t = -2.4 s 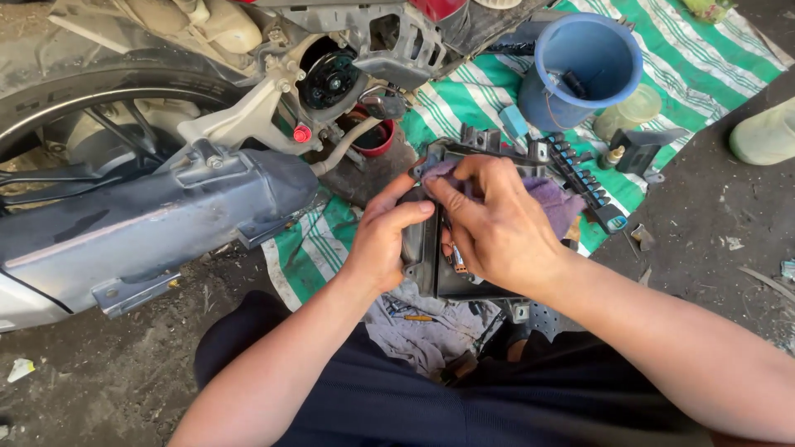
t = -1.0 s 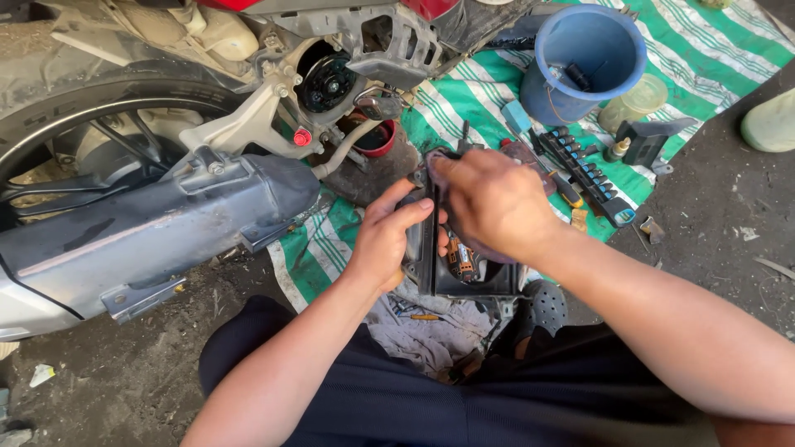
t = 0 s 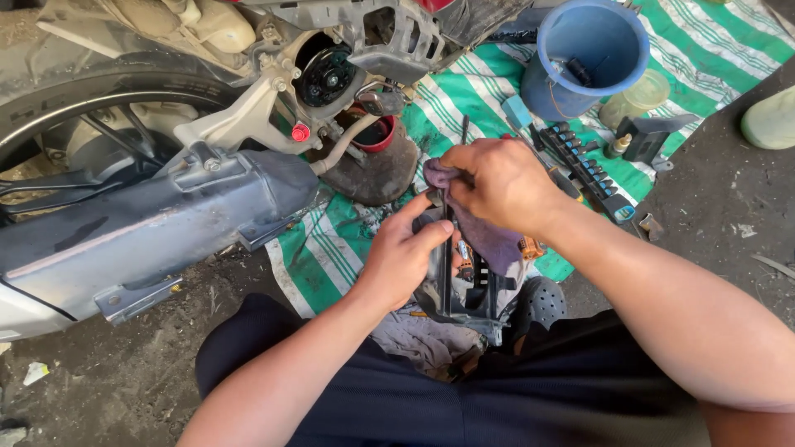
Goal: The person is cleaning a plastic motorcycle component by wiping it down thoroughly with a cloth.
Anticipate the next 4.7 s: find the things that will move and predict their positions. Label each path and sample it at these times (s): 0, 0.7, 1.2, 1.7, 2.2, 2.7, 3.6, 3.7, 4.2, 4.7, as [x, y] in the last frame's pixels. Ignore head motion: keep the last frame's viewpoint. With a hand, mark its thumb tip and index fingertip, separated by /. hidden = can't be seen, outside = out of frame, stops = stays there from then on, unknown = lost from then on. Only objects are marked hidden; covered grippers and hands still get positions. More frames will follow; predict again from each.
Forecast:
black plastic fan shroud: [467, 263] [468, 260] [447, 207] [464, 216] [462, 218] [456, 205] [452, 175] [467, 190] [460, 227] [462, 190]
purple cloth: [484, 226] [491, 224] [541, 126] [531, 181] [504, 172] [495, 165] [561, 164] [568, 181] [510, 172] [601, 172]
left hand: [453, 223]/[448, 189] [446, 217]/[456, 194] [397, 191]/[404, 171] [419, 204]/[422, 154] [428, 224]/[414, 158] [409, 216]/[395, 149] [375, 204]/[405, 185] [371, 211]/[378, 132] [431, 234]/[420, 187] [374, 167]/[381, 144]
right hand: [455, 185]/[447, 166] [452, 182]/[428, 165] [586, 91]/[574, 71] [451, 205]/[451, 148] [458, 210]/[448, 155] [490, 202]/[489, 143] [551, 141]/[525, 101] [552, 160]/[523, 113] [522, 121]/[506, 116] [676, 126]/[679, 123]

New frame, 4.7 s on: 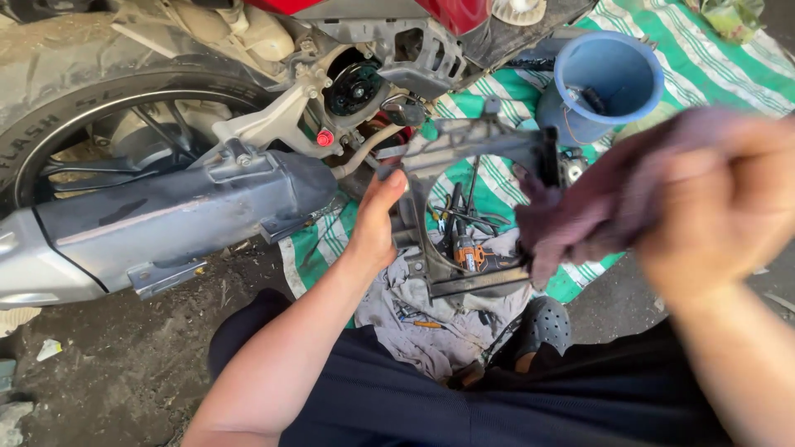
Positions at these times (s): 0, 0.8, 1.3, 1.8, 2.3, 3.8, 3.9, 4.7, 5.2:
black plastic fan shroud: [478, 205] [499, 214] [497, 218] [502, 223] [504, 227] [495, 230] [494, 230] [496, 229] [488, 226]
purple cloth: [615, 192] [562, 240] [503, 236] [525, 260] [513, 241] [520, 250] [522, 256] [510, 260] [500, 244]
left hand: [397, 177]/[404, 156] [429, 181]/[435, 172] [420, 191]/[426, 183] [445, 199]/[449, 179] [421, 194]/[435, 172] [423, 209]/[434, 189] [424, 210]/[434, 184] [451, 224]/[452, 168] [442, 216]/[440, 172]
right hand: [687, 154]/[691, 151] [486, 229]/[453, 188] [486, 210]/[471, 196] [478, 188]/[477, 197] [478, 210]/[462, 201] [489, 213]/[505, 163] [506, 191]/[499, 174] [491, 201]/[469, 192] [503, 196]/[490, 182]

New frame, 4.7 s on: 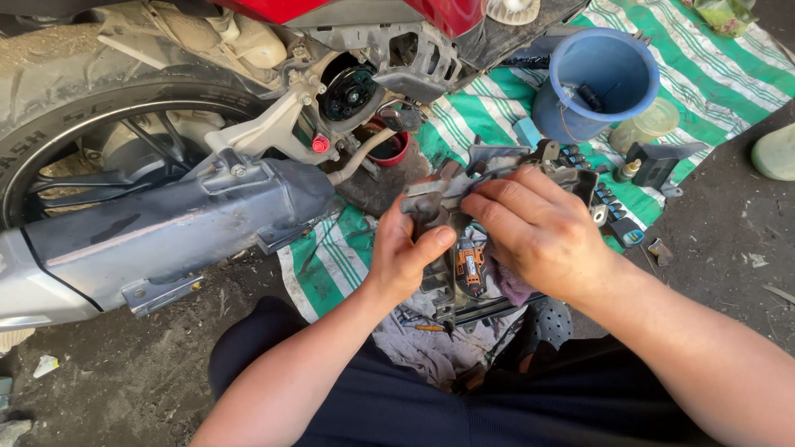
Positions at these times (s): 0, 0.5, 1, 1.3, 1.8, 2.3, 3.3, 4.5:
black plastic fan shroud: [494, 233] [486, 230] [493, 226] [484, 215] [482, 214] [470, 214] [483, 230] [473, 227]
purple cloth: [509, 267] [498, 249] [481, 260] [471, 233] [472, 238] [498, 228] [487, 253] [501, 249]
left hand: [448, 231]/[448, 173] [439, 222]/[436, 177] [457, 225]/[446, 183] [434, 213]/[425, 168] [458, 228]/[429, 165] [433, 231]/[417, 177] [436, 230]/[429, 178] [455, 238]/[436, 182]
right hand: [489, 207]/[466, 198] [500, 201]/[487, 186] [464, 206]/[461, 201] [486, 194]/[478, 180] [469, 200]/[449, 202] [521, 182]/[509, 172] [474, 207]/[463, 190] [503, 190]/[504, 189]

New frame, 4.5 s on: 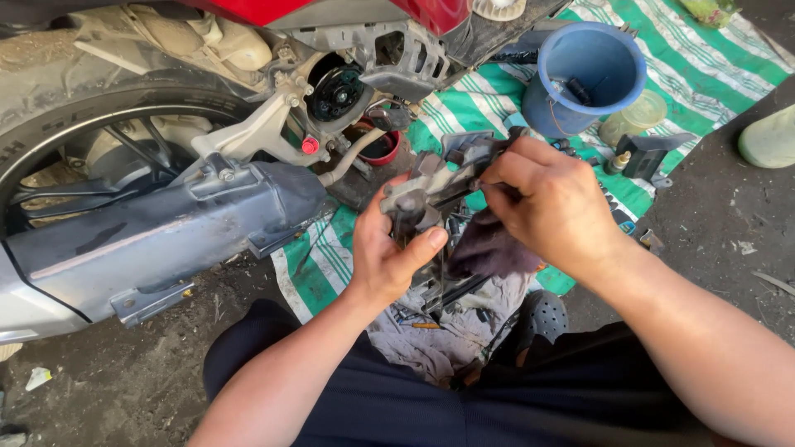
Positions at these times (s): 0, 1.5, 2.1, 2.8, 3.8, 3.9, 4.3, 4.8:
black plastic fan shroud: [462, 221] [473, 221] [457, 210] [425, 181] [422, 182] [411, 177] [415, 174] [432, 173]
purple cloth: [491, 242] [505, 240] [509, 219] [656, 140] [606, 120] [537, 174] [555, 155] [556, 146]
left hand: [444, 232]/[423, 177] [431, 223]/[418, 214] [429, 229]/[413, 212] [369, 198]/[365, 179] [397, 189]/[382, 183] [390, 183]/[372, 188] [361, 183]/[358, 169] [370, 198]/[353, 213]
right hand: [491, 183]/[492, 181] [487, 170]/[493, 181] [545, 141]/[565, 143] outside/[782, 43] [669, 110]/[677, 117] [546, 156]/[542, 136] [591, 162]/[583, 156] [597, 86]/[578, 87]

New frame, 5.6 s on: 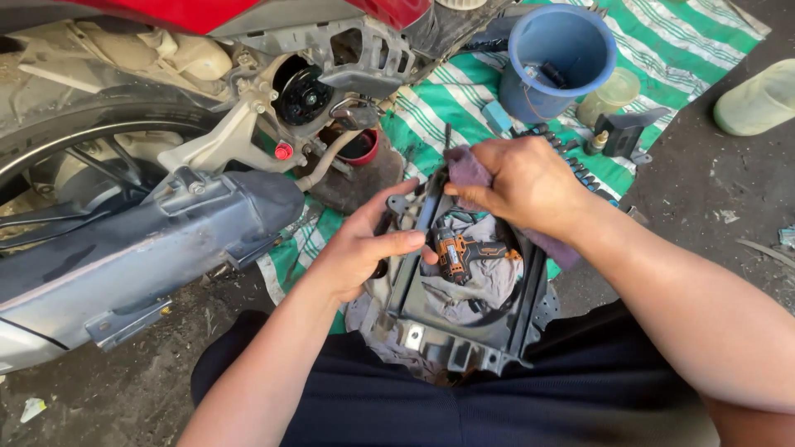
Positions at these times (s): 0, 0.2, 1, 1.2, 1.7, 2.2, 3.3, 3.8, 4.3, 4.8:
black plastic fan shroud: [466, 271] [464, 269] [427, 209] [429, 210] [455, 224] [455, 229] [448, 206] [444, 217] [460, 235] [453, 216]
purple cloth: [491, 186] [464, 179] [519, 150] [531, 140] [513, 156] [523, 185] [502, 151] [573, 138] [493, 182] [587, 171]
left hand: [424, 244]/[416, 181] [425, 241]/[414, 188] [377, 192]/[360, 153] [379, 196]/[365, 152] [401, 211]/[385, 154] [399, 220]/[387, 174] [370, 200]/[361, 141] [355, 182]/[361, 150] [396, 202]/[387, 167] [372, 188]/[376, 154]
right hand: [458, 187]/[482, 177] [484, 202]/[444, 154] [538, 133]/[523, 147] [586, 110]/[598, 129] [454, 199]/[452, 192] [449, 224]/[434, 215] [526, 198]/[488, 154] [605, 90]/[609, 78] [468, 169]/[480, 155] [576, 140]/[563, 132]

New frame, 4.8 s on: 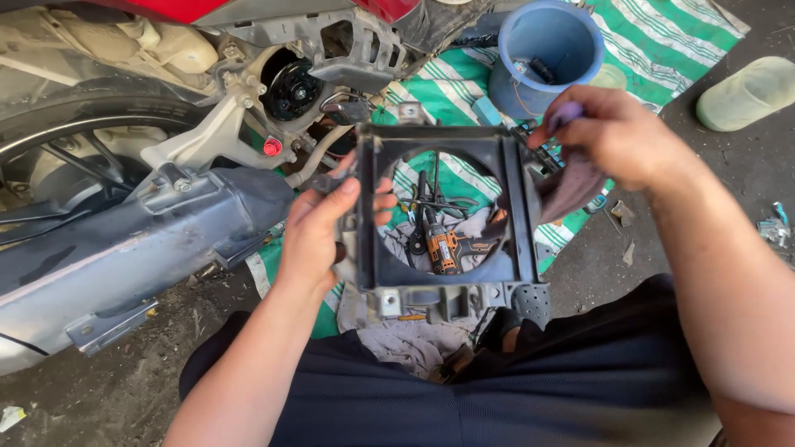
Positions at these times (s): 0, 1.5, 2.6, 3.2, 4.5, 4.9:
black plastic fan shroud: [441, 214] [458, 206] [466, 216] [426, 170] [423, 160] [430, 176]
purple cloth: [571, 168] [696, 100] [565, 232] [535, 165] [432, 205] [520, 167]
left hand: [359, 187]/[363, 153] [385, 189]/[396, 173] [391, 196]/[397, 166] [398, 218]/[375, 158] [419, 211]/[377, 165] [407, 229]/[381, 164]
right hand: [560, 137]/[547, 129] [583, 193]/[600, 144] [426, 186]/[433, 188] [559, 111]/[568, 107] [431, 197]/[419, 159] [541, 124]/[542, 101]

